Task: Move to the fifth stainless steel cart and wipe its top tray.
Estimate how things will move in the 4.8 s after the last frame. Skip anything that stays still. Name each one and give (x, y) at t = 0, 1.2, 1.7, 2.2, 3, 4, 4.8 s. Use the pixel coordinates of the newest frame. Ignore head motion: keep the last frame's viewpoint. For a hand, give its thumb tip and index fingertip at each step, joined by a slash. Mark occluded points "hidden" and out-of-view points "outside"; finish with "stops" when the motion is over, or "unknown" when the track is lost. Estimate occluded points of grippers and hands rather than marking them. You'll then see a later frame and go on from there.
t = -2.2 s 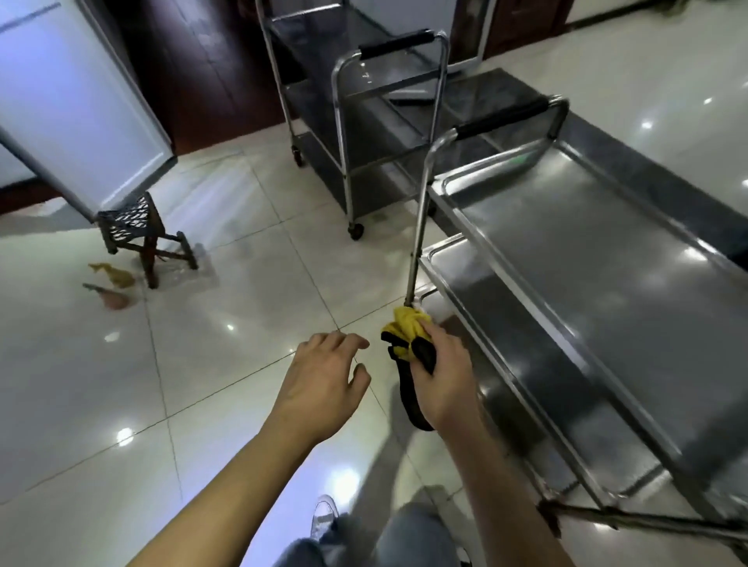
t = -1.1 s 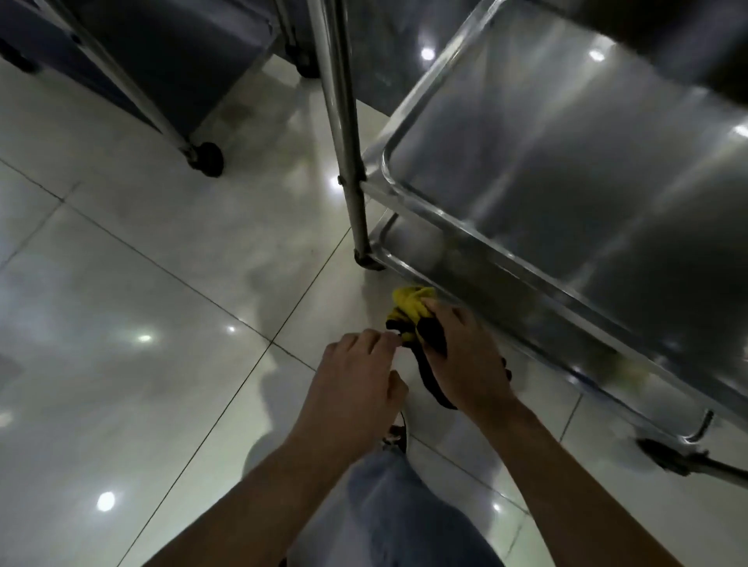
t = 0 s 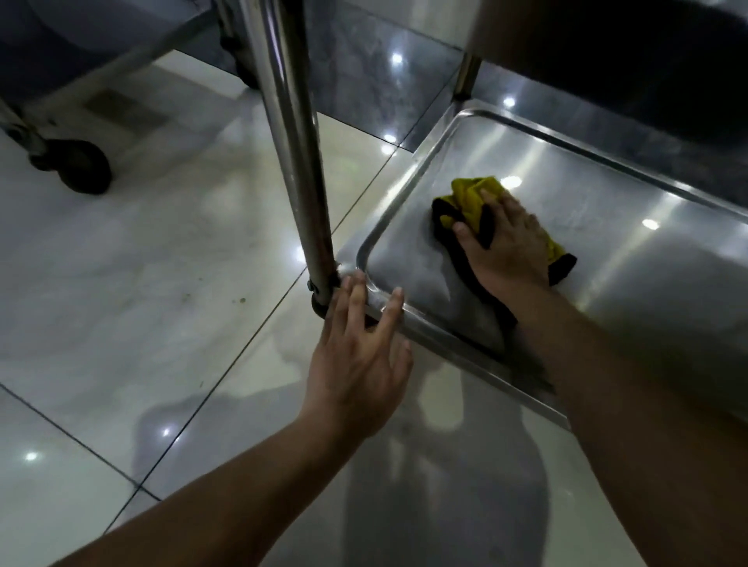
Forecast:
yellow and black rag: (482, 216) (472, 201) (517, 245) (512, 301) (692, 369) (611, 278) outside
left hand: (402, 336)/(387, 284) (404, 360)/(360, 282) (411, 364)/(359, 280) (505, 362)/(471, 292) (504, 364)/(466, 299) (582, 386)/(567, 323) outside/(726, 393)
right hand: (461, 225)/(488, 192) (449, 211)/(474, 184) (487, 265)/(510, 232) (492, 321)/(509, 280) (669, 372)/(716, 353) (592, 291)/(616, 257) (740, 456)/outside

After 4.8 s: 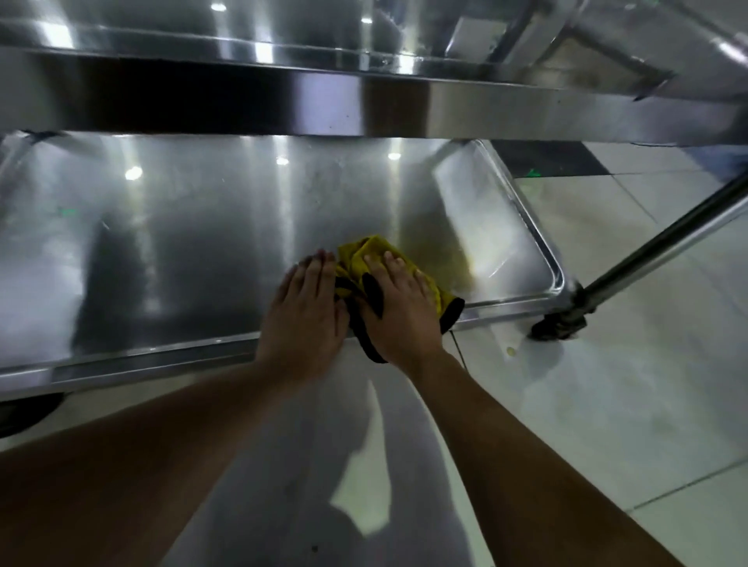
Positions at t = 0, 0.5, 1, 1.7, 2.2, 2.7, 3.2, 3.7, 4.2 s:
yellow and black rag: (376, 275) (527, 260) (498, 241) (495, 220) (458, 229) (441, 247) (485, 263) (432, 244) (419, 213)
right hand: (358, 293)/(371, 253) (510, 264)/(535, 248) (482, 245)/(507, 230) (464, 228)/(491, 211) (448, 239)/(465, 215) (440, 267)/(454, 240) (471, 275)/(494, 250) (420, 248)/(439, 221) (399, 223)/(422, 198)

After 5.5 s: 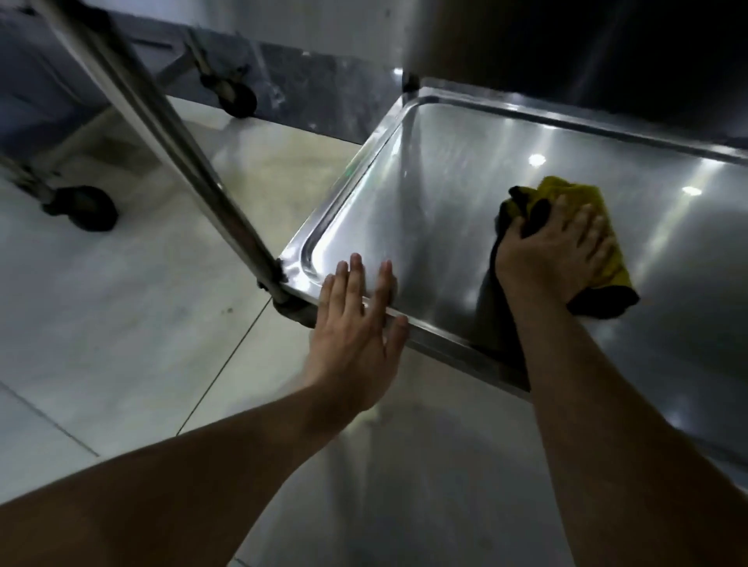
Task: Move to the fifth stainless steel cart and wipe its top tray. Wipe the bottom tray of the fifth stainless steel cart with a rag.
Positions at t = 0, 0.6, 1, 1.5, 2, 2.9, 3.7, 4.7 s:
yellow and black rag: (561, 216) (355, 196) (351, 271) (589, 387) outside (724, 324) outside hidden
left hand: (397, 314)/(383, 263) (307, 305)/(284, 257) (314, 295)/(279, 254) (542, 394)/(530, 320) (617, 467)/(614, 391) (636, 482)/(623, 391) outside/(549, 454) unknown
right hand: (497, 226)/(540, 201) (341, 210)/(352, 182) (334, 304)/(348, 270) (522, 415)/(535, 368) outside (681, 334)/(717, 298) outside unknown

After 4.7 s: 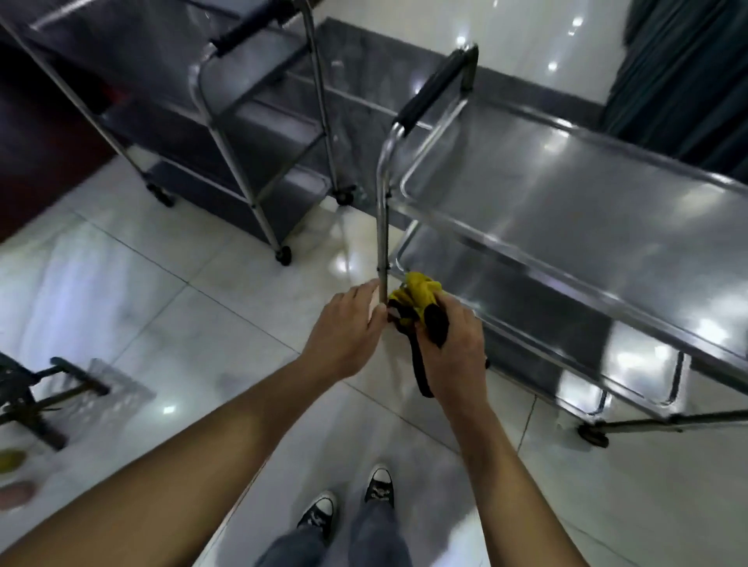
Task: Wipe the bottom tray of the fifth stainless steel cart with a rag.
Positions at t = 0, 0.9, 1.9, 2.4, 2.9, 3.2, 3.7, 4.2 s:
yellow and black rag: (418, 309) (21, 209) outside outside outside outside outside outside
left hand: (381, 304)/(375, 282) outside outside outside outside outside outside outside
right hand: (419, 325)/(433, 297) (41, 164)/(27, 106) outside outside outside outside outside outside

